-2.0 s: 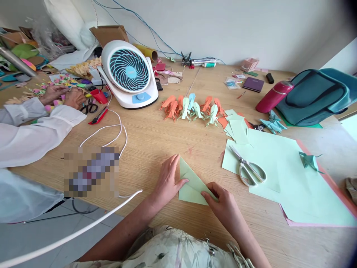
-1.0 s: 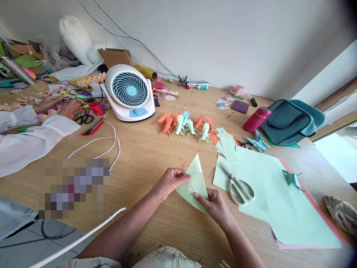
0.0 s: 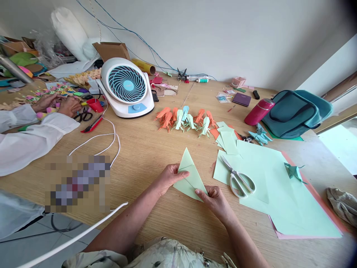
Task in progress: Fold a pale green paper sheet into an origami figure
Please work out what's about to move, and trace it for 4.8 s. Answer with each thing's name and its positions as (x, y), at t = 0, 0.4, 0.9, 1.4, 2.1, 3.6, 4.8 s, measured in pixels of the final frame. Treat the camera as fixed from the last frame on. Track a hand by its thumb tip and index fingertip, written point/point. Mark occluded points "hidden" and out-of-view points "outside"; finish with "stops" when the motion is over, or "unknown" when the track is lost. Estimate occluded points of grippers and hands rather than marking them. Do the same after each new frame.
folded pale green paper: (190, 179) (184, 187) (184, 185) (183, 182) (183, 180) (192, 174) (202, 195)
left hand: (191, 173)/(190, 174) (191, 173)/(188, 176) (187, 168)/(185, 175) (185, 167)/(182, 170) (183, 165)/(181, 168) (183, 169)/(181, 172) (193, 182)/(191, 185)
right hand: (196, 190)/(209, 200) (192, 196)/(207, 204) (195, 195)/(210, 203) (199, 195)/(195, 207) (204, 190)/(201, 201) (220, 180)/(218, 195) (204, 189)/(203, 175)

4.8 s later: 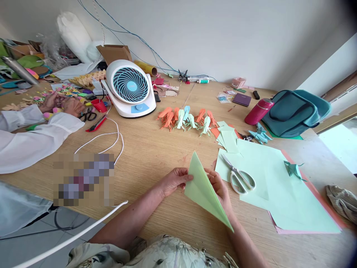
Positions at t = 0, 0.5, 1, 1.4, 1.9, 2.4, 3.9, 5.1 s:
folded pale green paper: (203, 190) (198, 191) (196, 180) (196, 189) (195, 167) (200, 174) (200, 180) (202, 181)
left hand: (194, 177)/(193, 181) (194, 174)/(195, 177) (185, 160)/(194, 164) (179, 162)/(195, 174) (191, 174)/(192, 166) (199, 178)/(198, 171) (199, 179)/(200, 176) (197, 176)/(199, 177)
right hand: (205, 184)/(204, 171) (200, 185)/(193, 175) (205, 179)/(208, 168) (207, 183)/(206, 168) (228, 171)/(219, 165) (207, 178)/(206, 185) (212, 177)/(212, 186) (207, 184)/(203, 181)

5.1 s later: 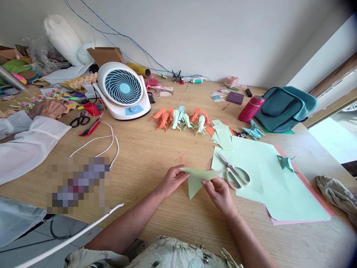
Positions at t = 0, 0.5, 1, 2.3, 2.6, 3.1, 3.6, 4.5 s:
folded pale green paper: (198, 179) (193, 192) (193, 195) (194, 193) (191, 183) (196, 181) (199, 184) (194, 189)
left hand: (193, 174)/(195, 176) (190, 177)/(189, 183) (187, 168)/(193, 171) (195, 183)/(191, 185) (190, 171)/(186, 175) (194, 176)/(191, 176) (196, 179)/(199, 182) (194, 176)/(196, 177)
right hand: (203, 182)/(199, 179) (205, 182)/(204, 172) (215, 178)/(208, 176) (224, 170)/(221, 162) (204, 180)/(196, 175) (203, 180)/(201, 184) (204, 178)/(205, 183) (204, 183)/(195, 180)

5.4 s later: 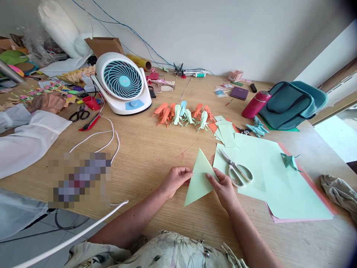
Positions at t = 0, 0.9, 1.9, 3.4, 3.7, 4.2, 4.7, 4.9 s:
folded pale green paper: (201, 179) (194, 185) (199, 184) (204, 184) (205, 186) (203, 186) (208, 179) (205, 179)
left hand: (197, 173)/(195, 176) (196, 172)/(194, 175) (196, 173)/(196, 170) (196, 174)/(204, 172) (197, 175)/(204, 176) (200, 176)/(203, 175) (202, 179)/(204, 177) (202, 178)/(199, 179)
right hand: (207, 175)/(202, 169) (206, 181)/(196, 178) (209, 173)/(207, 174) (208, 174)/(207, 176) (209, 175)/(210, 174) (207, 177)/(208, 176) (206, 174)/(206, 174) (204, 175)/(204, 175)

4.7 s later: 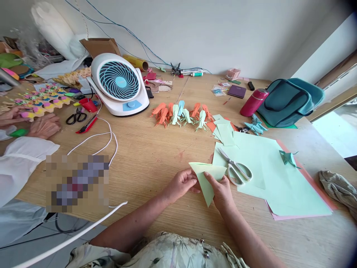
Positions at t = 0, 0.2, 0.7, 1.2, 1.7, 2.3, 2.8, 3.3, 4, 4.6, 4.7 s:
folded pale green paper: (208, 179) (205, 179) (203, 184) (202, 187) (205, 190) (204, 186) (208, 186) (197, 165) (195, 164) (196, 170) (197, 170)
left hand: (201, 179)/(204, 177) (201, 177)/(199, 178) (197, 174)/(196, 175) (198, 174)/(196, 176) (196, 174)/(200, 178) (197, 174)/(204, 176) (205, 187)/(208, 183) (194, 171)/(192, 170) (196, 174)/(195, 169) (195, 179)/(200, 177) (195, 180)/(199, 178)
right hand: (206, 173)/(206, 173) (203, 175)/(203, 175) (204, 175)/(206, 175) (205, 179)/(206, 177) (207, 179)/(207, 177) (207, 178)/(208, 178) (204, 177)/(204, 173) (215, 169)/(206, 166) (208, 172)/(207, 175) (210, 171)/(209, 179) (210, 172)/(210, 179)

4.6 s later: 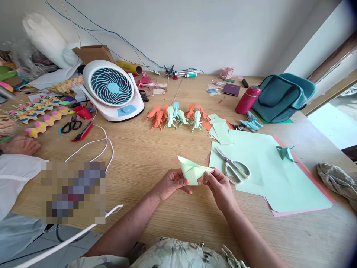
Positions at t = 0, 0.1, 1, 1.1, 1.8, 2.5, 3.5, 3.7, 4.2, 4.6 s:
folded pale green paper: (192, 171) (193, 171) (193, 169) (193, 169) (194, 170) (190, 169) (197, 164) (198, 167) stops
left hand: (190, 181)/(197, 178) (191, 182)/(196, 179) (192, 175)/(197, 175) (193, 175)/(197, 175) (192, 176)/(197, 177) (200, 180)/(199, 176) (196, 174)/(190, 180) (197, 175)/(191, 181) stops
right hand: (206, 172)/(206, 180) (206, 172)/(206, 180) (209, 171)/(206, 169) (209, 171)/(206, 168) (208, 172)/(206, 176) (205, 171)/(203, 179) (195, 181)/(200, 190) (197, 179)/(200, 191) (192, 187)/(198, 194) (192, 188)/(195, 193)

